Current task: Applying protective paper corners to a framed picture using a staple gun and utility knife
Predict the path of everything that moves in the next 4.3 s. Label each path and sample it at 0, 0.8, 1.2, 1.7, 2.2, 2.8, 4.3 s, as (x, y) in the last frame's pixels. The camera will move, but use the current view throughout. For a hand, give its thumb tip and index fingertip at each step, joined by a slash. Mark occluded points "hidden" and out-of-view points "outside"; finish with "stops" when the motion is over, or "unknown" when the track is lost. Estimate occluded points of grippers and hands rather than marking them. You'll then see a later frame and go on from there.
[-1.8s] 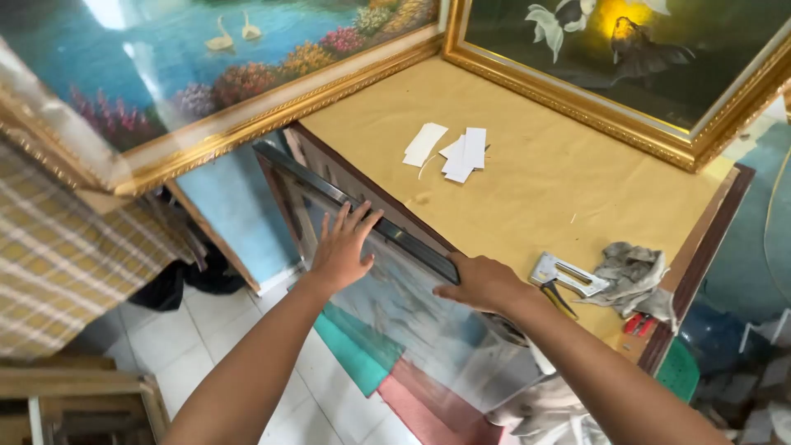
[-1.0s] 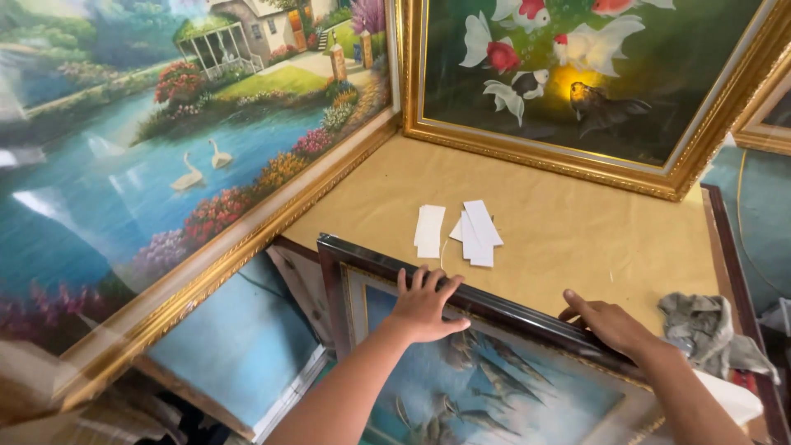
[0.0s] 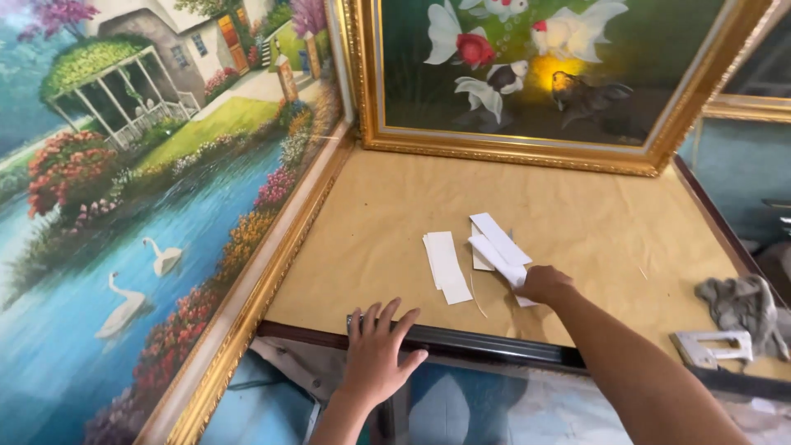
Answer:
black-framed picture: (544, 396) (477, 428) stops
white paper strip: (504, 267) (343, 324) (358, 331) (356, 328) (344, 339) (369, 327) (371, 323)
left hand: (425, 350)/(417, 312) (324, 341)/(323, 318) (341, 349)/(331, 325) (348, 350)/(347, 325) (330, 376)/(332, 319) (350, 343)/(350, 315) (358, 340)/(368, 313)
right hand: (513, 293)/(530, 286) (404, 325)/(376, 310) (380, 330)/(383, 298) (357, 349)/(345, 333) (360, 343)/(365, 333) (389, 327)/(393, 311) (353, 339)/(372, 292)

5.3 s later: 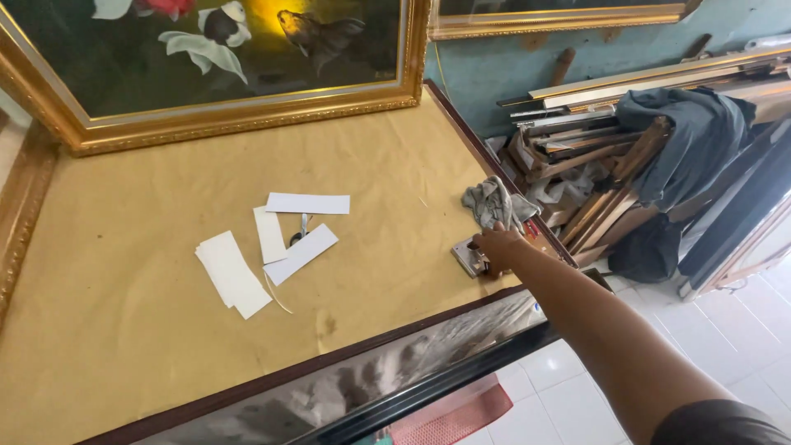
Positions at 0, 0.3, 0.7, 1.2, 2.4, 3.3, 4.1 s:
metal staple gun: (473, 257) (458, 246) (224, 428) outside outside outside outside
right hand: (496, 284)/(480, 246) (452, 260)/(461, 254) (268, 392)/(266, 390) outside outside outside outside

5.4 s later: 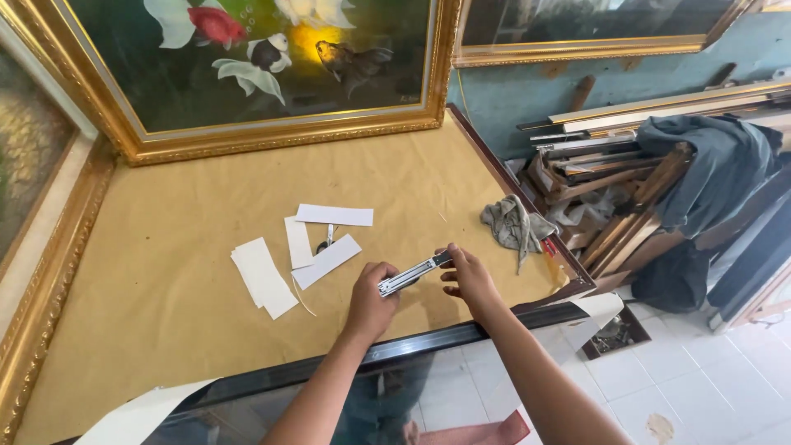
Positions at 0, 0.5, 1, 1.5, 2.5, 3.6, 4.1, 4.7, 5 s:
metal staple gun: (413, 273) (433, 273) (431, 276) (416, 268) (418, 268) (421, 256) (425, 260) (428, 258) (427, 264)
strip of staples: hidden hidden hidden (629, 221) (626, 189) (442, 264) (446, 263) (452, 263) hidden
left hand: (395, 294)/(399, 280) (425, 293)/(418, 281) (416, 289)/(407, 279) (407, 281)/(396, 282) (411, 275)/(401, 259) (419, 276)/(420, 273) (421, 282)/(421, 281) stops
right hand: (452, 245)/(443, 253) (470, 224)/(477, 242) (562, 235)/(561, 237) (575, 268)/(562, 259) (557, 234)/(556, 223) (425, 276)/(426, 266) (428, 280)/(429, 276) (436, 272)/(435, 268) (451, 262)/(449, 258)

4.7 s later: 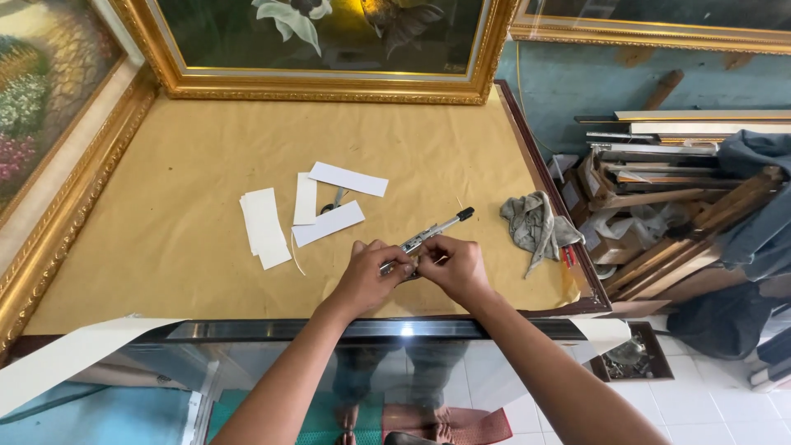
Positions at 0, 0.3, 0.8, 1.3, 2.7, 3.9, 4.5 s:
metal staple gun: (415, 245) (414, 251) (407, 247) (416, 254) (398, 253) stops
left hand: (410, 272)/(410, 270) (406, 270)/(408, 270) (402, 262)/(404, 266) (408, 267)/(409, 276) (390, 266)/(396, 234) (386, 270)/(388, 243) (383, 265)/(390, 245)
right hand: (422, 261)/(421, 257) (439, 254)/(437, 250) (608, 257)/(604, 262) (577, 274)/(574, 274) (418, 240)/(420, 230) (409, 257)/(406, 247) (407, 258)/(405, 247)

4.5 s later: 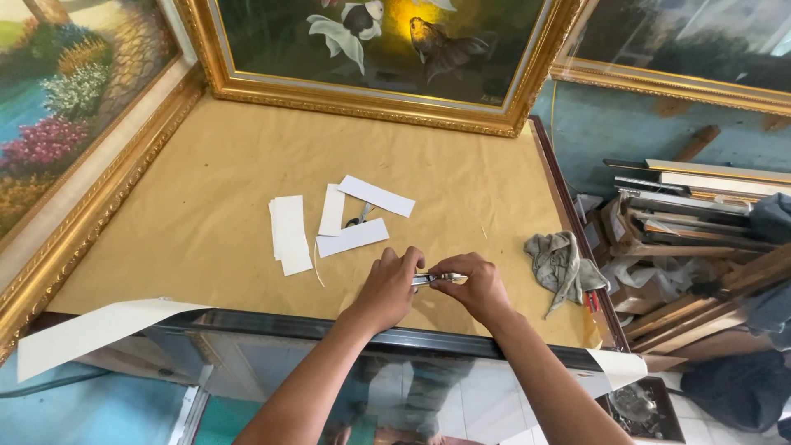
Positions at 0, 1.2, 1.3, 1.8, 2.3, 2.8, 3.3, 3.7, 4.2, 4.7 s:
metal staple gun: (428, 279) (432, 280) (432, 280) (420, 277) (423, 279) (424, 282) (423, 282) (425, 277) (446, 248) (441, 251)
left hand: (408, 291)/(418, 272) (409, 292)/(419, 271) (409, 291)/(420, 271) (408, 288)/(417, 270) (407, 290)/(417, 272) (409, 289)/(420, 275) (409, 290)/(419, 275) (408, 286)/(417, 268) (408, 282)/(410, 246) (408, 282)/(410, 243)
right hand: (433, 287)/(432, 275) (432, 292)/(432, 276) (432, 289)/(432, 274) (437, 278)/(432, 281) (437, 281)/(435, 279) (426, 284)/(430, 283) (428, 281)/(433, 284) (423, 277)/(429, 279) (411, 278)/(413, 278) (410, 279)/(412, 273)

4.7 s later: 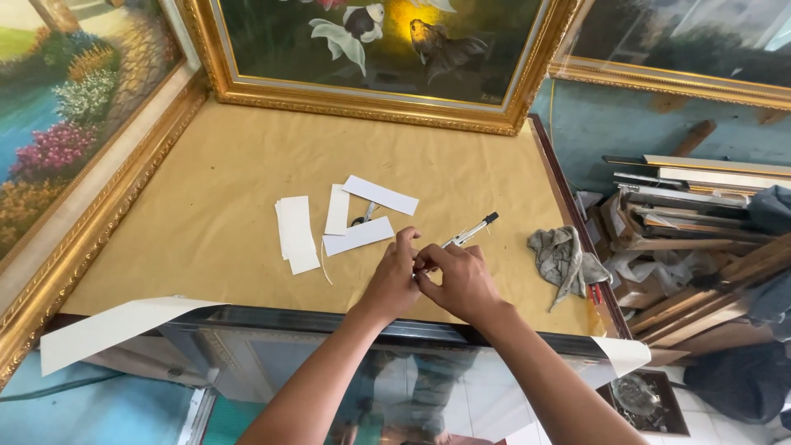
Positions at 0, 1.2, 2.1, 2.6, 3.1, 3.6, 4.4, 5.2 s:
metal staple gun: (450, 246) (448, 259) (423, 260) (424, 248) (424, 257) (429, 255) (421, 263) (423, 260)
left hand: (418, 277)/(419, 239) (421, 270)/(418, 236) (421, 267)/(407, 243) (421, 267)/(399, 240) (424, 266)/(402, 242) (425, 268)/(405, 246) stops
right hand: (420, 274)/(422, 268) (417, 273)/(417, 266) (418, 262)/(428, 247) (420, 263)/(408, 253) (444, 254)/(419, 242) (461, 250)/(436, 230) (425, 253)/(429, 247) (435, 249)/(438, 227)

